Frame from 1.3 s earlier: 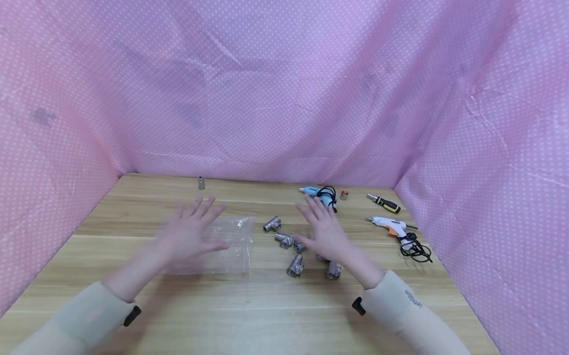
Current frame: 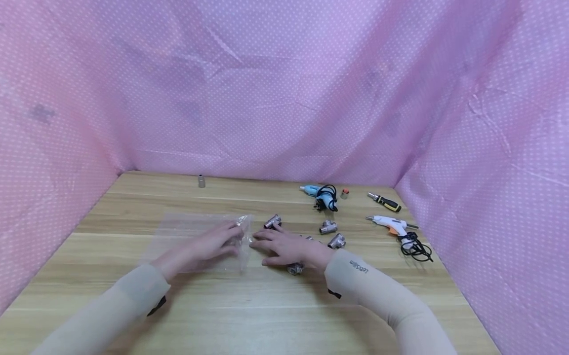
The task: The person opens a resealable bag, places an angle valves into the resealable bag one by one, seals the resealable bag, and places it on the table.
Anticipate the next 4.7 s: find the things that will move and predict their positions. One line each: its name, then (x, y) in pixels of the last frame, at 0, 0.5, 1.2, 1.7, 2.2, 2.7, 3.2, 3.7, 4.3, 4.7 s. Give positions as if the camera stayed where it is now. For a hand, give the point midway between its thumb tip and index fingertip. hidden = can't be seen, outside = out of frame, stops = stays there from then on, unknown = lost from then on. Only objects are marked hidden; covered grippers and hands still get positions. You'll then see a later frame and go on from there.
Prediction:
clear resealable plastic bag: (204, 244) (205, 244) (211, 251) (214, 248) (215, 251) (216, 247) (215, 249) (215, 251) (211, 252) (210, 249)
left hand: (239, 247) (232, 246) (205, 240) (206, 231) (228, 234) (222, 227) (225, 231) (226, 231) (226, 225) (231, 222)
right hand: (252, 255) (246, 247) (258, 245) (264, 238) (259, 239) (261, 243) (259, 246) (261, 248) (284, 245) (293, 265)

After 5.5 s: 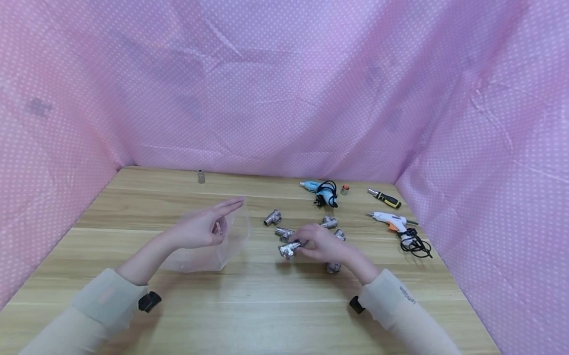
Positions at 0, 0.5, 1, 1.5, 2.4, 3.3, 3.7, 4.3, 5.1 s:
clear resealable plastic bag: (208, 246) (208, 241) (209, 236) (216, 244) (228, 235) (233, 230) stops
silver metal angle valve: (289, 250) (260, 226) (247, 229) (247, 237) (239, 246) (226, 244) (226, 241) stops
silver metal angle valve: (302, 241) (302, 241) (302, 241) (302, 241) (302, 241) (302, 241) (303, 240) (303, 230) (266, 213)
left hand: (229, 220) (231, 217) (234, 220) (239, 221) (223, 218) (225, 210) (230, 206) (236, 207) (237, 207)
right hand: (290, 249) (263, 227) (248, 227) (247, 234) (260, 229) (290, 229) (301, 240) (301, 230) (268, 215)

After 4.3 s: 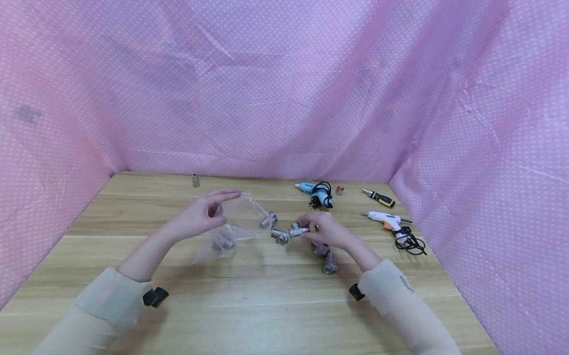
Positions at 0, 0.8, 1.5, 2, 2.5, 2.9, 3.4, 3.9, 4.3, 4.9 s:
silver metal angle valve: (298, 231) (261, 214) (230, 236) (229, 235) (229, 234) (227, 233) stops
silver metal angle valve: (320, 249) (320, 249) (320, 249) (320, 249) (320, 249) (320, 249) (317, 248) (310, 235) (289, 215) (245, 209)
right hand: (296, 231) (262, 216) (247, 217) (266, 212) (303, 229) (316, 244) (315, 249) (308, 239) (289, 221) (244, 216)

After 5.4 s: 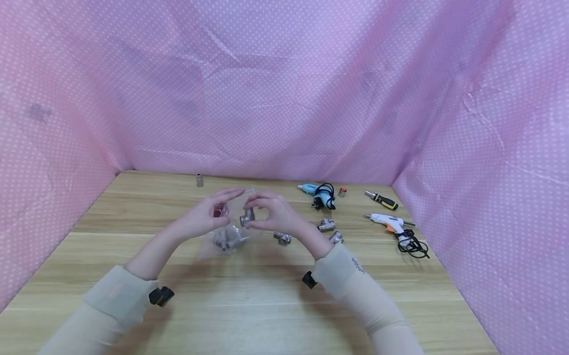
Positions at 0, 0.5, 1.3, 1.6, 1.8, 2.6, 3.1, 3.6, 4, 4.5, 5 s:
silver metal angle valve: (247, 217) (238, 242) (236, 241) (234, 239) (234, 239) (234, 240) (235, 242) stops
silver metal angle valve: (283, 238) (283, 238) (283, 238) (283, 238) (282, 235) (287, 223) (279, 203) (248, 204) (244, 210) (231, 230) (229, 228)
left hand: (234, 206) (232, 206) (228, 204) (227, 203) (226, 202) (222, 201) (223, 201) (228, 205) (227, 206) (224, 204) (222, 203)
right hand: (242, 219) (252, 215) (279, 231) (277, 239) (277, 240) (282, 227) (273, 206) (242, 206) (236, 212) (238, 206) (258, 198)

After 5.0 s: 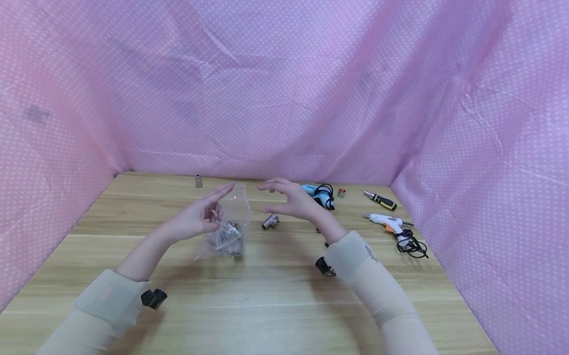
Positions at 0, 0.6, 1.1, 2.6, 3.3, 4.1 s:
silver metal angle valve: (270, 222) (270, 222) (271, 220) (281, 197) (252, 194) (239, 230)
right hand: (259, 201) (262, 215) (263, 223) (276, 201) (244, 198) (243, 211)

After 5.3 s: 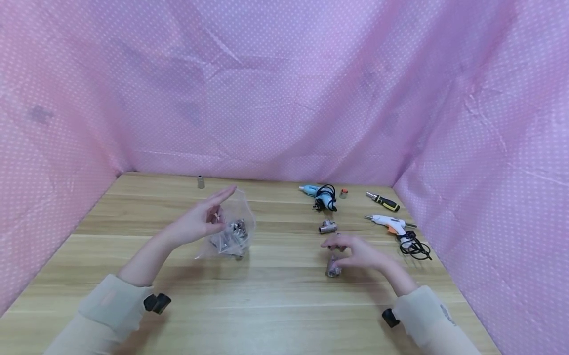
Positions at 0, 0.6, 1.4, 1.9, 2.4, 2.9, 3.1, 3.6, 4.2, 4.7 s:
silver metal angle valve: (333, 267) (332, 266) (320, 245) (298, 215) (260, 206) (248, 218) (237, 245) stops
right hand: (326, 258) (329, 271) (316, 249) (294, 218) (256, 208) (243, 218) (246, 216) (278, 207) (320, 218) (334, 236)

